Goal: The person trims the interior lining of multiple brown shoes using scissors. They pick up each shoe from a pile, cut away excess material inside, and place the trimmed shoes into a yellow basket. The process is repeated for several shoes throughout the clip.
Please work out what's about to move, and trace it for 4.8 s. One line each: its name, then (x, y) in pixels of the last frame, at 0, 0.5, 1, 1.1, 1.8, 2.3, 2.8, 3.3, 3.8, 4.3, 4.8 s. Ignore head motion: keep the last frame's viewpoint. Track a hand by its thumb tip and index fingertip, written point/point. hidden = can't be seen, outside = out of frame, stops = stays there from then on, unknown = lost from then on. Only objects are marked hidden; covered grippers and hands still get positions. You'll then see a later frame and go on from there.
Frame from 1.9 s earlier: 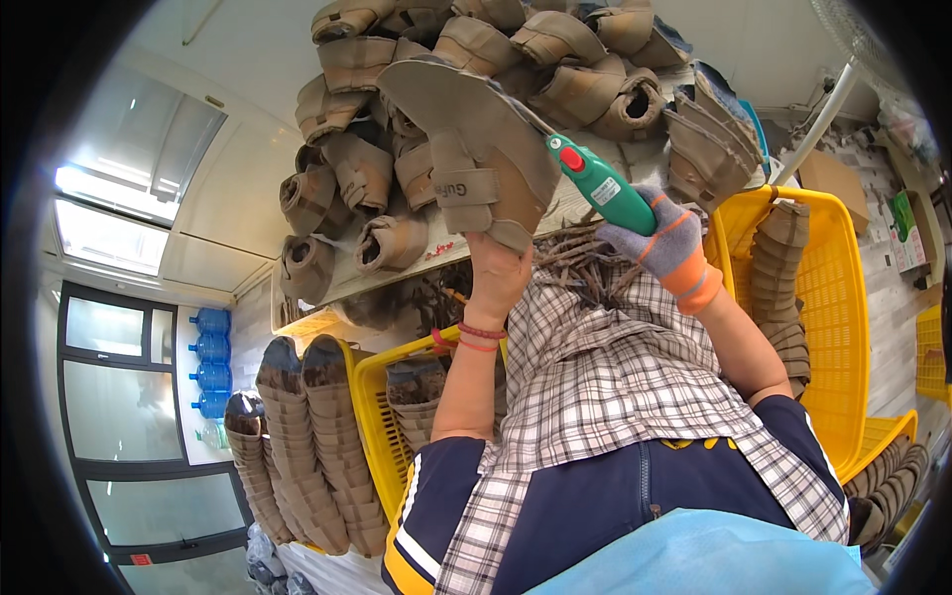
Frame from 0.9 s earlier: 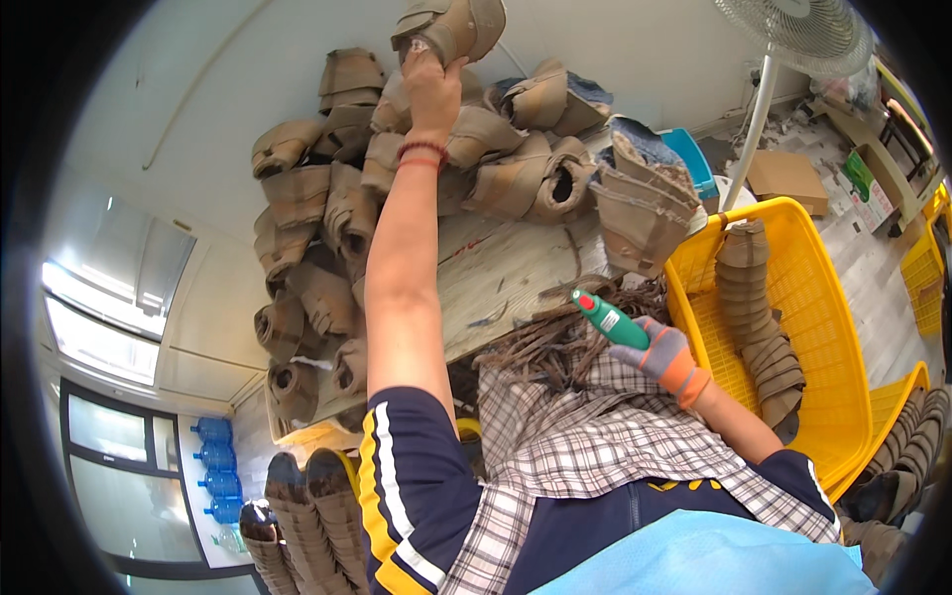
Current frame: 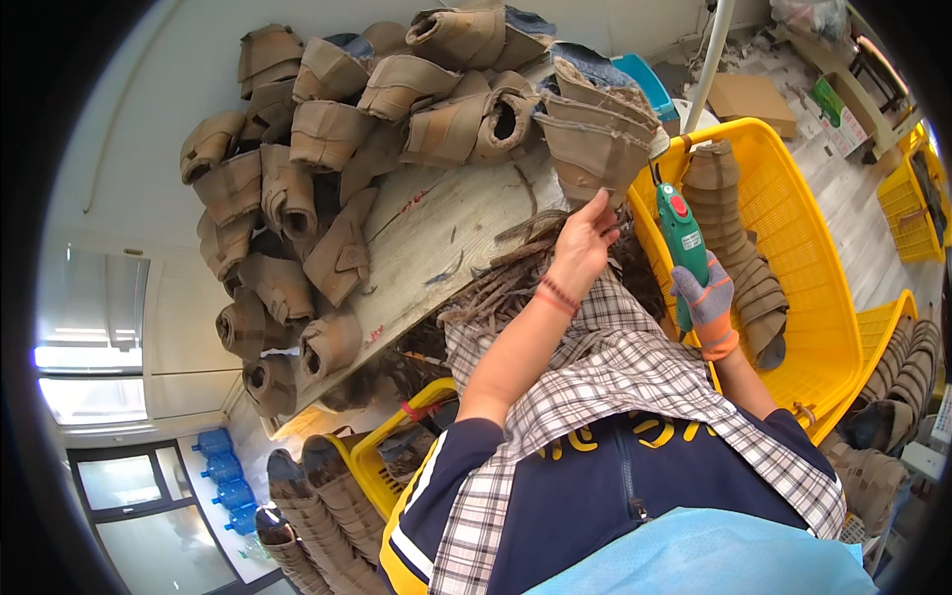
green electric cutter: (683, 237) (672, 202) (587, 240) (560, 249) (517, 276) (495, 267) (482, 236) (493, 211) (531, 204) (594, 250) (598, 256)
brown shoe upper: (595, 153) (569, 158) (388, 265) (380, 277) (392, 287) (356, 285) (360, 254) (394, 240) (369, 260) (334, 17) (354, 33)
left hand: (599, 194)/(604, 199) (560, 187)/(550, 165) (316, 279)/(336, 255) (314, 295)/(331, 272) (339, 298)/(355, 274) (367, 318)/(342, 282) (433, 302)/(417, 281) (467, 321)/(450, 290) (437, 317)/(416, 297) (304, 28)/(304, 30) (410, 34)/(398, 15)
right hand: (672, 272)/(680, 260) (667, 227)/(671, 226) (594, 275)/(605, 232) (574, 284)/(579, 237) (543, 307)/(533, 252) (513, 310)/(511, 256) (497, 287)/(507, 237) (502, 258)/(517, 229) (542, 243)/(553, 228) (600, 278)/(609, 269) (603, 286)/(612, 273)

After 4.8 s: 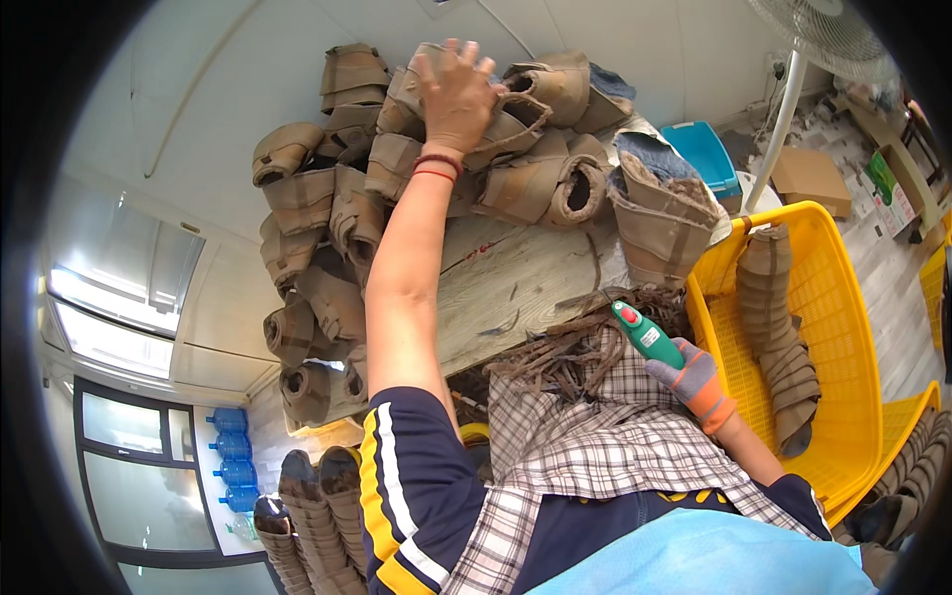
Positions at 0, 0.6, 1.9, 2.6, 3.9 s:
green electric cutter: (649, 336) (693, 326) (694, 273) (626, 314) (575, 354)
brown shoe upper: (443, 77) (455, 95) (455, 95) hidden hidden
brown shoe upper: (660, 226) (660, 226) (554, 253) (404, 322) (442, 334)
left hand: (497, 87)/(487, 66) (534, 254)/(557, 249) (537, 287)/(525, 267) (338, 351)/(348, 329) (391, 357)/(418, 322)
right hand: (649, 366)/(658, 354) (689, 355)/(698, 348) (686, 293)/(693, 295) (627, 344)/(643, 314) (588, 390)/(591, 337)

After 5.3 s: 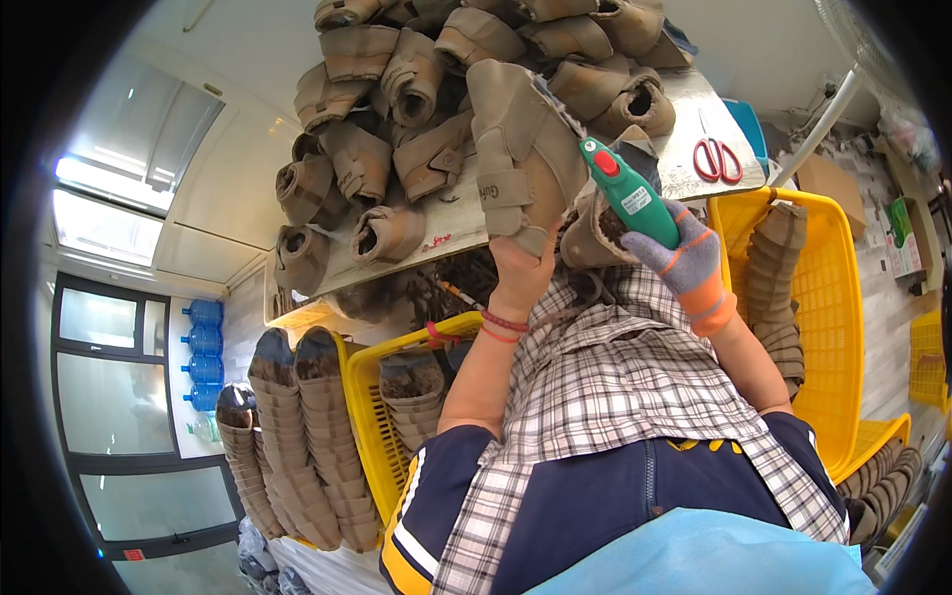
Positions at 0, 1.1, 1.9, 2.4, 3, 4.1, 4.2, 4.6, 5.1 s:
green electric cutter: (631, 195) (728, 206) (730, 232) (723, 234) (732, 238) (673, 258) (674, 258) (666, 254) (667, 242)
brown shoe upper: (598, 220) (598, 220) (597, 224) (610, 245) (635, 256) (549, 213) (552, 213) (574, 201) (579, 165)
left hand: (558, 227)/(546, 205) (498, 211)/(488, 214) (574, 240)/(565, 227) (571, 292)/(550, 272) (600, 302)/(603, 290) (476, 215)/(496, 196) (479, 215)/(499, 197) (498, 203)/(521, 187) (526, 212)/(522, 175)
right hand: (624, 241)/(645, 205) (720, 231)/(723, 230) (723, 255)/(726, 257) (718, 258)/(721, 261) (727, 263)/(729, 263) (682, 290)/(696, 241) (681, 290)/(695, 241) (669, 293)/(687, 237) (659, 288)/(675, 233)

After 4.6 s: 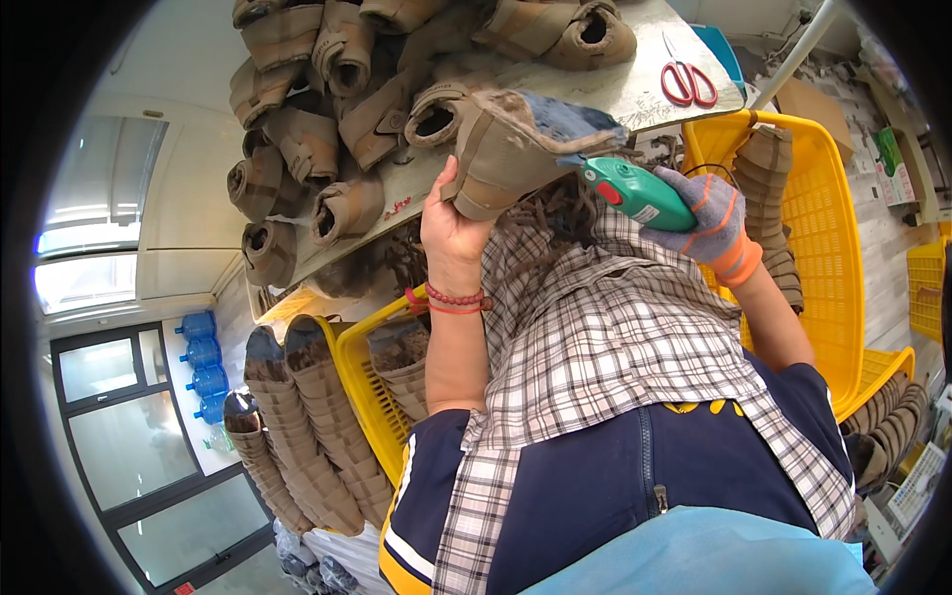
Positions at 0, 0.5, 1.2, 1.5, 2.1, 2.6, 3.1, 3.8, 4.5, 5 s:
green electric cutter: (637, 195) (635, 182) (651, 149) (663, 136) (702, 102) (653, 54) (603, 80) stops
brown shoe upper: (518, 149) (501, 112) (521, 87) (534, 99) (511, 173) (520, 180) (500, 201) (642, 157) (720, 164) (720, 170)
bunch of brown trimmed strips: (562, 213) (562, 213) (562, 213) (562, 213) (562, 213) (562, 213) (562, 213) (551, 204) (556, 191) (529, 207)
left hand: (447, 161)/(470, 139) (474, 166)/(465, 127) (555, 179)/(553, 160) (559, 192)/(564, 172) (470, 225)/(467, 194) (450, 215)/(471, 190) (478, 227)/(484, 202) (531, 184)/(536, 172) (639, 238)/(639, 188) (538, 197)/(545, 182)
right hand: (649, 233)/(662, 171) (636, 230)/(648, 167) (636, 199)/(654, 161) (647, 188)/(661, 158) (686, 109)/(700, 117) (651, 67)/(673, 48) (608, 200)/(605, 189) (688, 167)/(672, 138) (797, 179)/(759, 139) (793, 178)/(760, 143)

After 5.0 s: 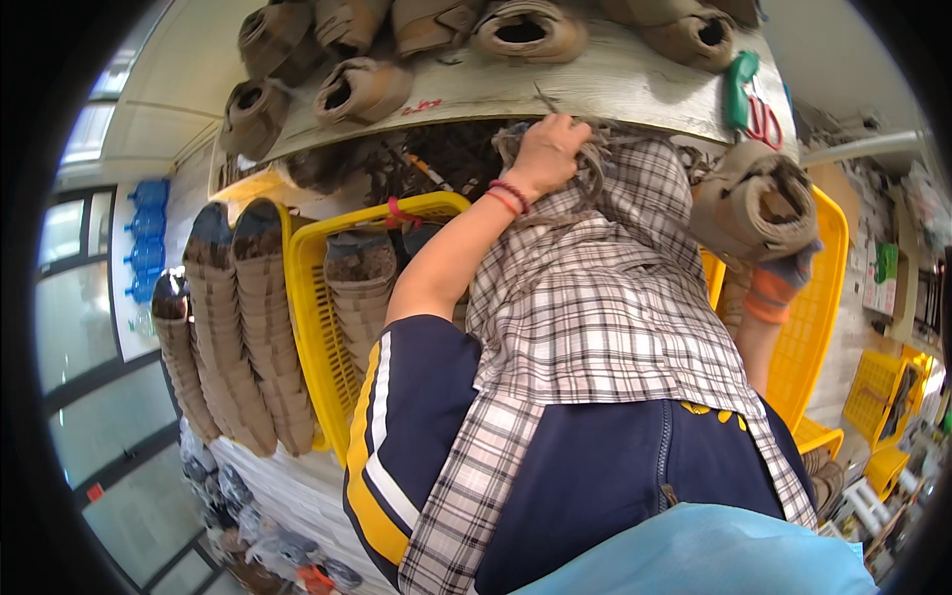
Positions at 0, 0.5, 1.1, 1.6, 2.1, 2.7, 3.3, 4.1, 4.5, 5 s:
brown shoe upper: (753, 204) (747, 166) (733, 158) (746, 171) (753, 180) (761, 191) (771, 174) (772, 167) (640, 74) (577, 148)
bunch of brown trimmed strips: (553, 156) (436, 152) hidden hidden hidden hidden hidden hidden hidden hidden
few loose brown strips: hidden (580, 215) (580, 215) (580, 215) (582, 165) (594, 174) hidden hidden hidden hidden
left hand: (569, 150)/(583, 138) (457, 141)/(440, 131) (482, 166)/(480, 178) (607, 163)/(626, 138) (617, 177)/(613, 175) (568, 175)/(569, 174) (540, 145)/(522, 145) (480, 174)/(467, 167) (577, 149)/(586, 125) (485, 146)/(514, 140)
right hand: (820, 245)/(801, 202) (823, 217)/(799, 173) (810, 200)/(791, 159) (817, 214)/(802, 172) unknown

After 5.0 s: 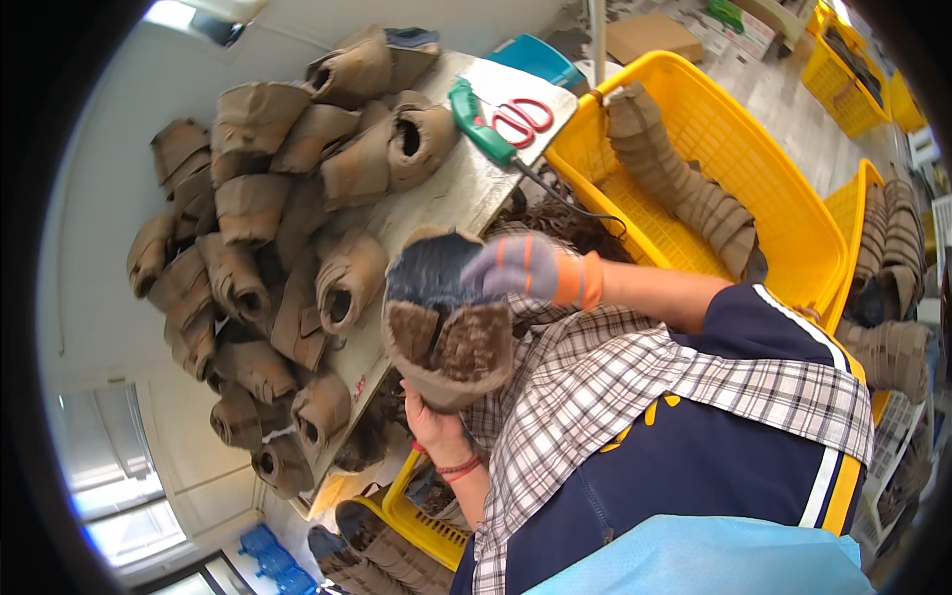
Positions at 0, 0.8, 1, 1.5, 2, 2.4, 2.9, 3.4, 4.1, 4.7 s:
brown shoe upper: (448, 320) (464, 363) (473, 355) (479, 352) (488, 353) (490, 352) (486, 345) stops
red-handled scissors: (515, 119) (515, 119) (515, 119) (515, 119) (536, 100) (540, 104) (499, 276) (498, 337) (491, 337) (526, 323)
left hand: (403, 384)/(415, 359) (415, 428)/(423, 405) (415, 415)/(425, 390) (418, 410)/(431, 398) (425, 408)/(440, 397) (430, 415)/(441, 397) (429, 406)/(441, 384) (437, 397)/(448, 376) stops
right hand: (488, 295)/(473, 275) (552, 183)/(554, 156) (523, 160)/(523, 134) (546, 150)/(544, 133) (533, 94)/(535, 75) (543, 103)/(556, 90) (527, 274)/(510, 246) (518, 325)/(517, 303) (518, 328)/(509, 303) (557, 313)/(540, 287)

